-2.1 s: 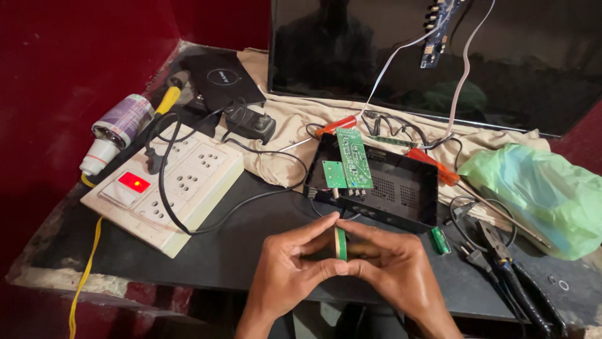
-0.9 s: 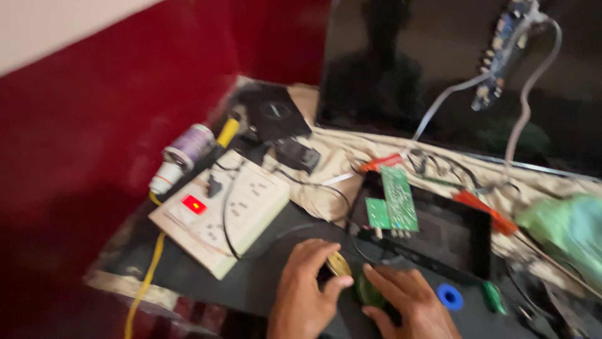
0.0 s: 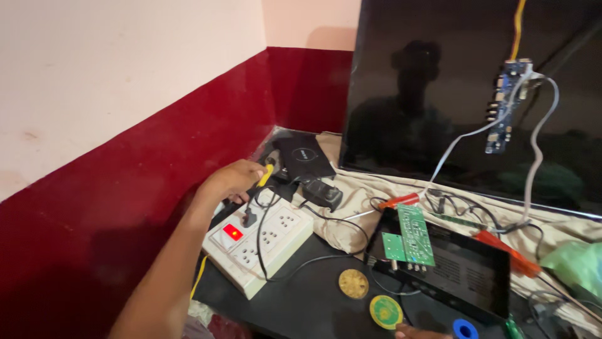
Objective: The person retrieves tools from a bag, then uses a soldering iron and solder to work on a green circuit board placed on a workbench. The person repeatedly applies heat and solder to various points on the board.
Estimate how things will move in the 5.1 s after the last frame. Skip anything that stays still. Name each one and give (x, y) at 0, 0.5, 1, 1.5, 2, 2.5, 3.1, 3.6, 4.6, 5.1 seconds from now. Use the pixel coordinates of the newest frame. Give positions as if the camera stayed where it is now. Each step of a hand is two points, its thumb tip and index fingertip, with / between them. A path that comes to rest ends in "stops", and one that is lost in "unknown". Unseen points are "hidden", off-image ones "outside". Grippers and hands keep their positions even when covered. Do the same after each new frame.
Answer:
yellow-handled soldering iron: (266, 173) (255, 144) hidden hidden hidden (495, 329) (420, 308) (417, 308) (494, 338) outside
left hand: (257, 173)/(261, 172) (249, 127)/(252, 129) (326, 139)/(322, 131) outside (342, 273)/(354, 262) outside (355, 304)/(338, 252) (354, 303)/(339, 255) (357, 307)/(338, 256) (356, 289)/(340, 244)
right hand: (400, 333)/(399, 322) outside (518, 321)/(546, 296) outside/(599, 314) outside (517, 335)/(511, 320) (425, 309)/(425, 298) (420, 310)/(422, 298) outside/(510, 328) outside

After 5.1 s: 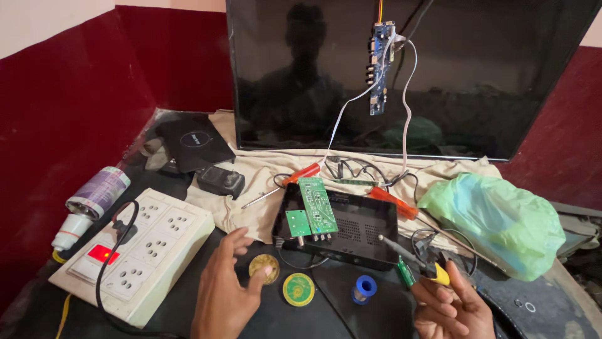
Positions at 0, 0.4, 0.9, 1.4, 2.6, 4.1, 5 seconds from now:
yellow-handled soldering iron: (437, 273) (459, 273) (453, 274) (455, 273) (409, 191) (400, 194) (398, 207)
green circuit board: (316, 208) (325, 206) (323, 207) (332, 206) (329, 212) stops
left hand: (267, 269)/(244, 228) (298, 214)/(289, 196) (312, 218)/(306, 209) (324, 201)/(309, 184) (311, 202)/(317, 176) (306, 201)/(314, 174) (305, 201)/(312, 174)
right hand: (452, 266)/(445, 289) (498, 273)/(465, 269) (495, 283)/(465, 277) (498, 288)/(470, 282) (435, 177)/(415, 187) (420, 181)/(408, 190) (418, 199)/(404, 199)

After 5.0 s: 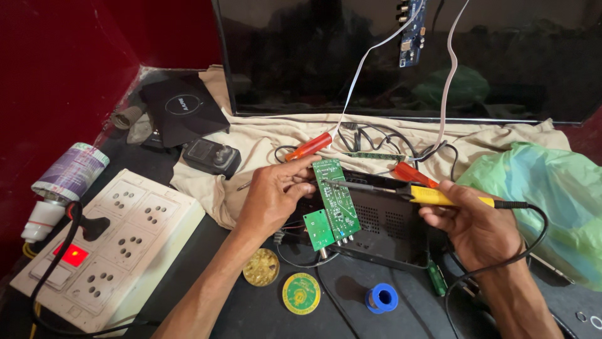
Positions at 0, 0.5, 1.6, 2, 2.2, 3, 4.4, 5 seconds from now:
yellow-handled soldering iron: (429, 196) (428, 197) (426, 196) (425, 199) (470, 219) (324, 303) (438, 212) (434, 220)
right hand: (457, 187)/(437, 186) (455, 188)/(436, 192) (454, 188)/(437, 190) (455, 194)/(442, 193) (507, 212)/(486, 216) (323, 303)/(324, 291) (463, 205)/(450, 202) (452, 214)/(445, 215)

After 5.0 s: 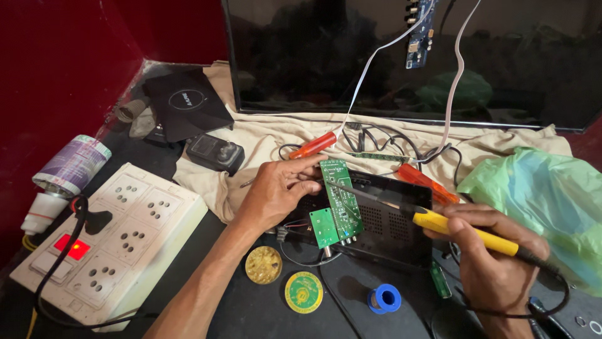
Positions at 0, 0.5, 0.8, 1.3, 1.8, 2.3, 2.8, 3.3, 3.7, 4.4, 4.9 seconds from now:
right hand: (455, 217)/(447, 218) (455, 216)/(447, 218) (453, 216)/(447, 216) (450, 222)/(446, 215) (455, 220)/(445, 206) (454, 217)/(443, 206) (453, 217)/(441, 205) (448, 221)/(442, 206) (446, 225)/(441, 208) stops

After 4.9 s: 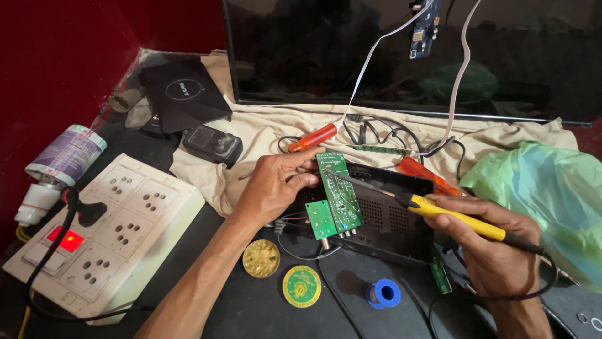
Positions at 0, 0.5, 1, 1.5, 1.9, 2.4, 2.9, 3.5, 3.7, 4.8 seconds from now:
yellow-handled soldering iron: (432, 208) (431, 209) (429, 204) (438, 185) (451, 186) (438, 189) (437, 191) stops
right hand: (443, 219)/(439, 203) (444, 218)/(438, 200) (438, 210)/(432, 194) (453, 187)/(442, 174) (470, 185)/(455, 174) (453, 190)/(442, 178) (452, 192)/(442, 179) (446, 194)/(443, 184) stops

